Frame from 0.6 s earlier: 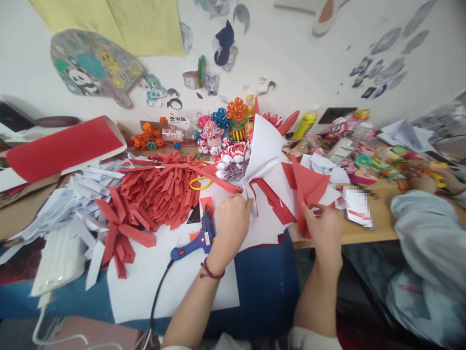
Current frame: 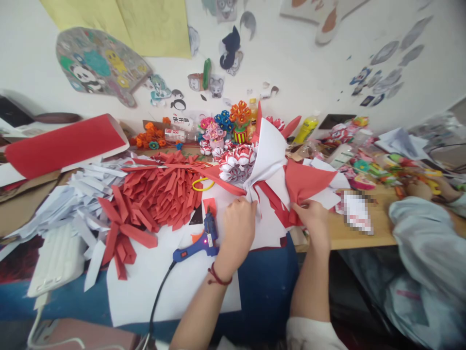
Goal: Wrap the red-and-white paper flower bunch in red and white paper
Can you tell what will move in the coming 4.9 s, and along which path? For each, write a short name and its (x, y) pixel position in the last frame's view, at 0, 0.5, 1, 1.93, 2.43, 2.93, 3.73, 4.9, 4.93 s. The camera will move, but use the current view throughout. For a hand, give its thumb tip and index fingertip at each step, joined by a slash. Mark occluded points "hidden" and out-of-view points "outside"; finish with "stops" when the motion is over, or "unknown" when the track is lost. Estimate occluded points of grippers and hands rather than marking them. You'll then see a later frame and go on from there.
red-and-white paper flower bouquet: (246, 167) (246, 168) (246, 168) (237, 169) (242, 168) (241, 170) (234, 173) stops
pleated red wrapping paper: (304, 184) (295, 177) (294, 164) (264, 143) (284, 145) (272, 144) (253, 146) stops
left hand: (254, 203)/(244, 209) (253, 204)/(246, 209) (255, 204)/(248, 209) (254, 204)/(248, 208) (253, 201)/(254, 206) (251, 194)/(257, 202) (253, 208)/(255, 209) (261, 214)/(261, 216) (261, 214)/(261, 216)
right hand: (293, 202)/(297, 206) (290, 202)/(289, 195) (278, 198)/(283, 188) (261, 196)/(268, 190) (263, 193)/(268, 195) (263, 191)/(266, 191) (259, 192)/(264, 193) (257, 189)/(259, 191) (257, 189)/(259, 191)

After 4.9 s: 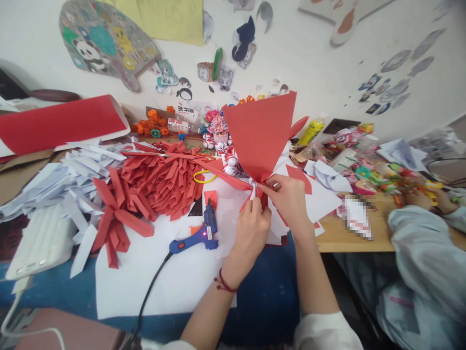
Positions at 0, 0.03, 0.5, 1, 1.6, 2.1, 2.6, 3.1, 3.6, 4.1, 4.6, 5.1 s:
red-and-white paper flower bouquet: (235, 167) (235, 167) (234, 165) (246, 163) (276, 147) (279, 142) (284, 115) (310, 69) (292, 89) (274, 85) (270, 81) (273, 82)
pleated red wrapping paper: (261, 135) (261, 135) (259, 140) (276, 144) (332, 131) (372, 144) (410, 115) (438, 43) (375, 72) (357, 52) (351, 37) (370, 51)
left hand: (265, 209)/(264, 212) (265, 209)/(264, 212) (261, 210)/(268, 206) (251, 189)/(256, 199) (271, 185)/(265, 183) (274, 193)/(266, 184) (271, 177)/(264, 173) (282, 143)/(273, 139) (272, 143)/(268, 140) (265, 141)/(262, 139) (265, 140)/(260, 140) (264, 141)/(261, 136)
right hand: (262, 183)/(264, 186) (262, 183)/(264, 186) (264, 183)/(264, 188) (263, 182)/(265, 188) (277, 178)/(279, 178) (281, 179)/(287, 178) (279, 164)/(288, 167) (296, 136)/(299, 126) (279, 130)/(288, 128) (274, 131)/(280, 121) (274, 126)/(279, 119) (271, 126)/(280, 112)

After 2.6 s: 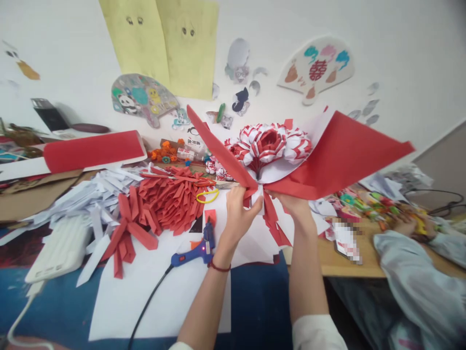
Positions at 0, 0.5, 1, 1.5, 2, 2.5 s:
red-and-white paper flower bouquet: (267, 153) (280, 128) (273, 136) (261, 133) stops
pleated red wrapping paper: (342, 157) (342, 123) (323, 130) (309, 120) (303, 112) (315, 120)
left hand: (260, 196)/(255, 193) (267, 172)/(261, 169) (261, 171)/(258, 169) (256, 169)/(254, 168) stops
right hand: (266, 187)/(274, 190) (276, 167)/(278, 160) (267, 162)/(274, 161) (262, 162)/(267, 156) (262, 159)/(266, 154) (260, 159)/(266, 150)

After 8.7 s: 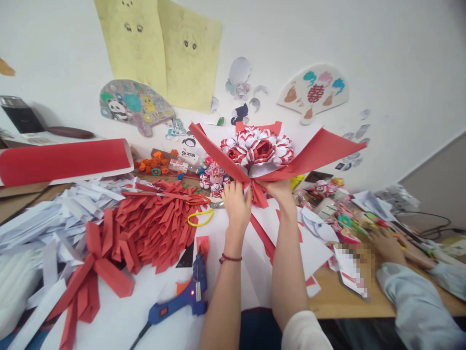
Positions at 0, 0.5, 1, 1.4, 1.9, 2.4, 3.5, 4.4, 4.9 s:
red-and-white paper flower bouquet: (255, 154) (256, 155) (254, 154) (253, 151) (254, 148) (257, 151) (241, 150) (245, 149) (258, 151)
pleated red wrapping paper: (319, 154) (320, 160) (318, 156) (307, 137) (298, 139) (303, 145) (272, 138) (283, 128) (302, 144)
right hand: (256, 177)/(262, 176) (256, 180)/(260, 176) (254, 177)/(258, 174) (255, 179)/(257, 181) (258, 178)/(260, 178) (259, 180)/(260, 180) (248, 183)/(252, 175) (255, 174)/(255, 176) (255, 178)/(258, 173)

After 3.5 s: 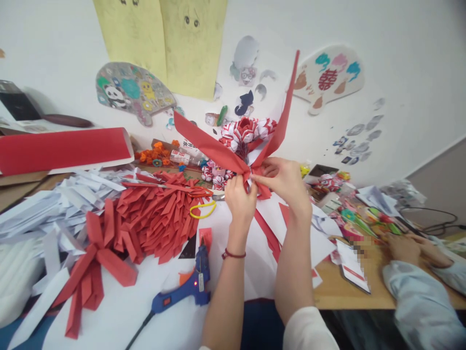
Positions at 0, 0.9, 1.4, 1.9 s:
red-and-white paper flower bouquet: (246, 139) (250, 139) (264, 140) (268, 138)
pleated red wrapping paper: (281, 126) (294, 114) (313, 133) (316, 138)
right hand: (253, 175)/(257, 167) (260, 165)/(260, 168) (260, 170)/(263, 164) (263, 170)/(266, 165)

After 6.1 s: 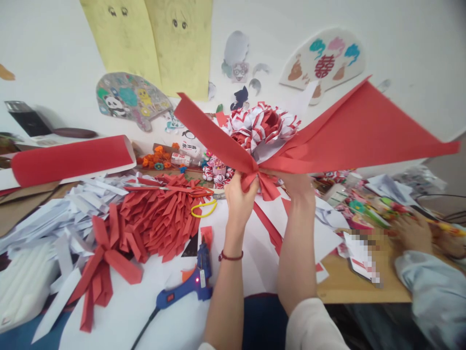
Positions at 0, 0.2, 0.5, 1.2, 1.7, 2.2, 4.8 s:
red-and-white paper flower bouquet: (258, 131) (260, 131) (256, 130) (251, 128) (256, 129) (258, 128) (267, 164)
pleated red wrapping paper: hidden (345, 129) (343, 117) (335, 108) (340, 101) (344, 104) hidden
left hand: (256, 179)/(252, 173) (255, 178)/(250, 171) (254, 178)/(250, 171) (254, 177)/(250, 171) (256, 178)/(254, 170) (258, 177)/(255, 170) (256, 188)/(257, 186)

